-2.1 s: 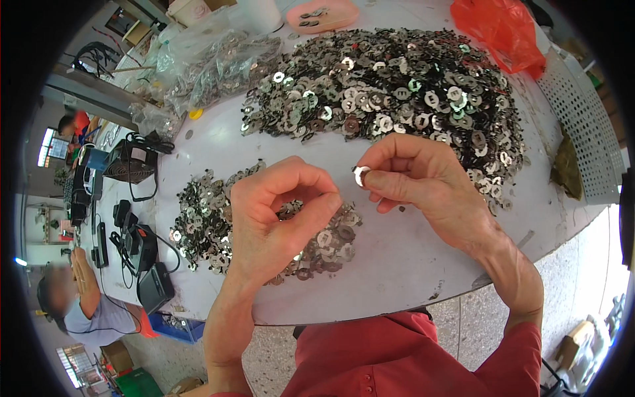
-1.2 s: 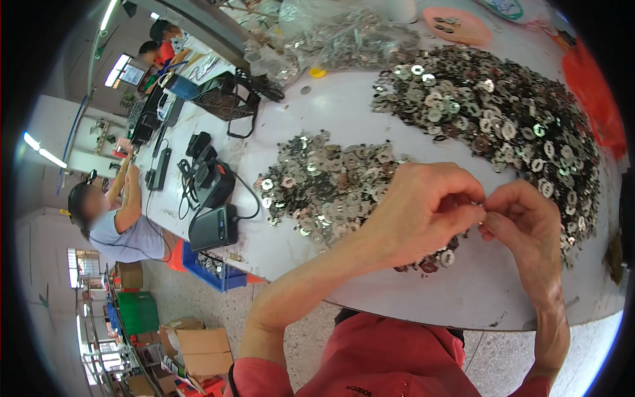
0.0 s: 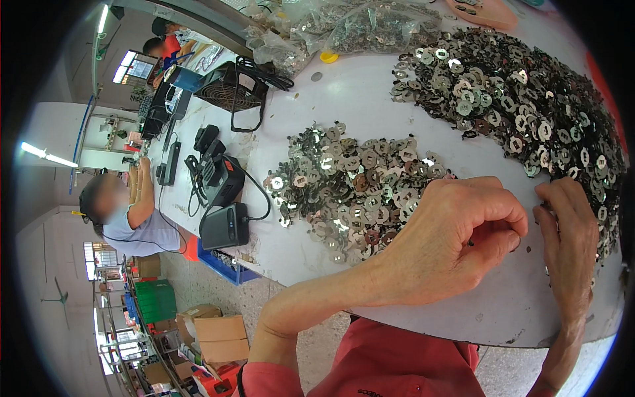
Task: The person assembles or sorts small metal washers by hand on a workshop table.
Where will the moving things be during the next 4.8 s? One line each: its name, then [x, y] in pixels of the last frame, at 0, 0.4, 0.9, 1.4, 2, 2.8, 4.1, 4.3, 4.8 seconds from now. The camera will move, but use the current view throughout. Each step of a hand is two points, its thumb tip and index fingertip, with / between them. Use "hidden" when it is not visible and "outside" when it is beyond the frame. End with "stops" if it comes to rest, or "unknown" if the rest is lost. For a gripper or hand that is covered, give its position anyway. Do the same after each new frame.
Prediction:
small metal washer: hidden hidden hidden hidden hidden hidden [505, 218] [496, 224] [490, 239]
left hand: [500, 241]/[508, 237] [498, 236]/[508, 229] [487, 218]/[498, 207] [484, 221]/[495, 210] [471, 216]/[484, 209] [472, 199]/[486, 191] [489, 219]/[500, 206] [485, 219]/[493, 211] [476, 229]/[487, 227]
right hand: [546, 214]/[548, 193] [532, 233]/[531, 216] [528, 234]/[529, 217] [521, 236]/[523, 229] [522, 231]/[520, 218] [489, 254]/[490, 239] [514, 241]/[510, 205] [517, 241]/[515, 209] [516, 255]/[520, 232]

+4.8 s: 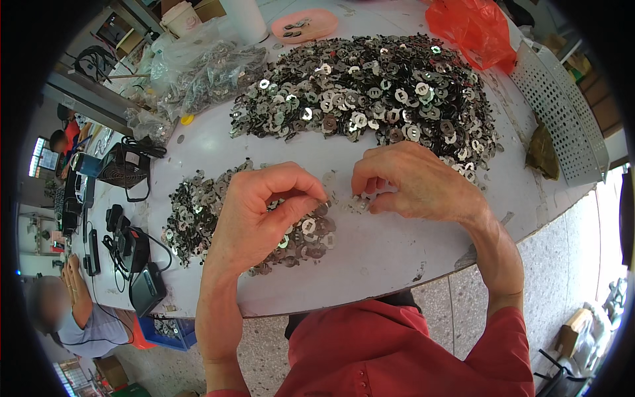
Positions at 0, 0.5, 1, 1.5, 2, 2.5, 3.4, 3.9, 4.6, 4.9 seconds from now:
small metal washer: [326, 203] [328, 208] [330, 205] [335, 207] [330, 185] [331, 178] [332, 183] stops
left hand: [311, 201]/[317, 195] [316, 206]/[324, 203] [315, 207]/[323, 203] [322, 208]/[326, 202] [321, 188]/[322, 179] [320, 185]/[321, 175] [314, 188]/[322, 180] stops
right hand: [377, 208]/[369, 188] [375, 200]/[372, 197] [356, 211]/[353, 201] [348, 216]/[345, 205] [340, 201]/[335, 182] [340, 191]/[342, 172] [340, 193]/[343, 182] [344, 191]/[349, 182] stops

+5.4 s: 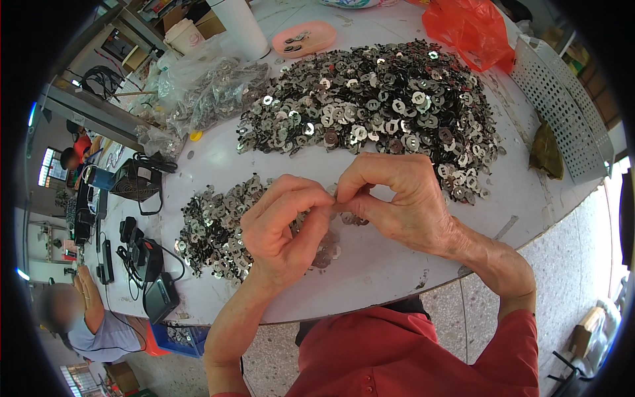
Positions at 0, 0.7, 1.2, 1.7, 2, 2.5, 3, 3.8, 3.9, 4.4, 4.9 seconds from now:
small metal washer: hidden hidden hidden hidden hidden [394, 173] [379, 180] [348, 196] [346, 196] [322, 187] [315, 187]
left hand: [318, 205]/[325, 197] [319, 199]/[322, 189] [318, 201]/[323, 196] [303, 218]/[308, 212] [310, 210]/[315, 201] [333, 227]/[338, 211] [337, 226]/[343, 212] [339, 203]/[339, 192] [336, 203]/[337, 191] [321, 197]/[321, 181] [314, 197]/[312, 178]
right hand: [344, 205]/[348, 194] [343, 204]/[344, 189] [350, 205]/[348, 193] [378, 214]/[375, 202] [360, 225]/[356, 220] [403, 175]/[399, 165] [387, 174]/[384, 170] [361, 212]/[355, 195] [358, 212]/[353, 196] [336, 196]/[337, 193] [327, 201]/[332, 187]

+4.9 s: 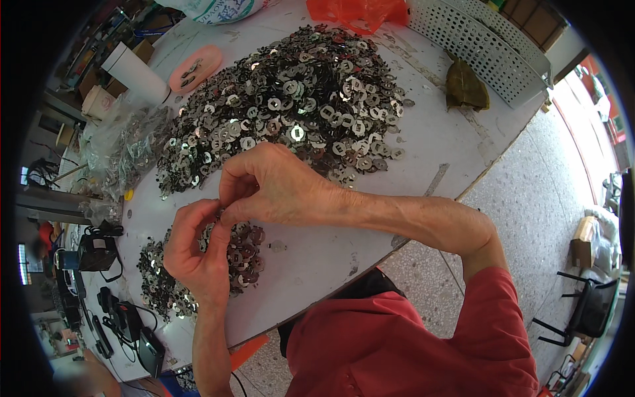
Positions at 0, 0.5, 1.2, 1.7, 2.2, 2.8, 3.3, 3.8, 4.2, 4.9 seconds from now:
left hand: [224, 220]/[214, 204] [225, 218]/[214, 201] [219, 221]/[211, 200] [222, 225]/[217, 199] [212, 223]/[213, 213] [226, 230]/[224, 220] [237, 228]/[235, 219] [228, 226]/[226, 217] [239, 225]/[240, 215] [276, 206]/[283, 190]
right hand: [232, 220]/[233, 205] [229, 221]/[232, 202] [232, 211]/[233, 199] [227, 195]/[235, 199] [240, 225]/[243, 226] [241, 126]/[237, 121] [261, 113]/[252, 106] [388, 118]/[384, 105] [421, 138]/[415, 119] [419, 135]/[419, 124]

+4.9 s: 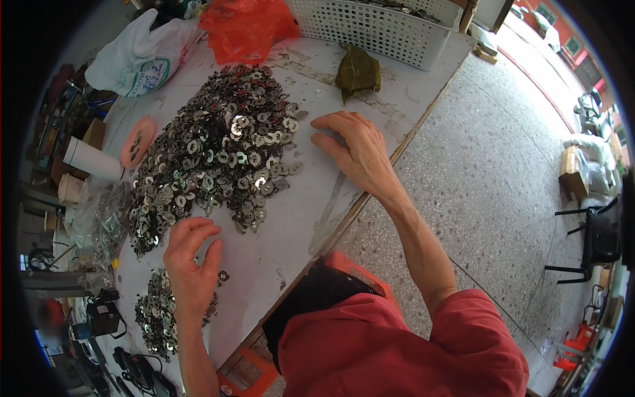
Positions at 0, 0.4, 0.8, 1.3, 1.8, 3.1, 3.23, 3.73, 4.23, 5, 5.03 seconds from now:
left hand: [215, 246]/[214, 231] [223, 238]/[221, 218] [222, 236]/[222, 217] [226, 236]/[224, 219] [228, 237]/[226, 220] [193, 237]/[187, 221] [194, 237]/[189, 221] [193, 238]/[188, 225] [192, 238]/[187, 224] [177, 238]/[172, 227] [179, 239]/[174, 227]
right hand: [320, 140]/[320, 129] [321, 139]/[320, 126] [302, 94]/[304, 89] [302, 103]/[304, 105] [238, 240]/[210, 229] [197, 209]/[194, 202] [203, 216]/[198, 207] [217, 218]/[209, 210] [217, 211]/[203, 206] [200, 211]/[186, 207] [201, 211]/[187, 207]

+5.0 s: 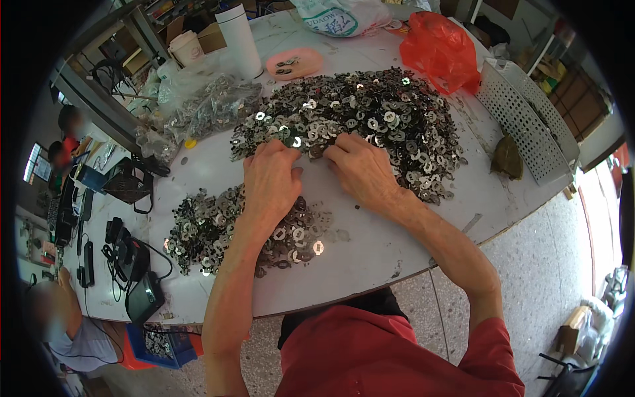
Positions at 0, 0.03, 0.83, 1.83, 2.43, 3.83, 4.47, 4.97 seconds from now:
left hand: [293, 170]/[295, 157] [293, 172]/[295, 158] [286, 168]/[288, 155] [281, 141]/[283, 141] [284, 147]/[286, 149] [303, 162]/[306, 164] [286, 186]/[287, 180] [282, 163]/[281, 157]
right hand: [336, 165]/[328, 153] [337, 166]/[328, 153] [302, 162]/[305, 148] [299, 157]/[299, 150] [307, 159]/[309, 151] [328, 173]/[322, 167] [326, 191]/[319, 182] [321, 159]/[317, 149]

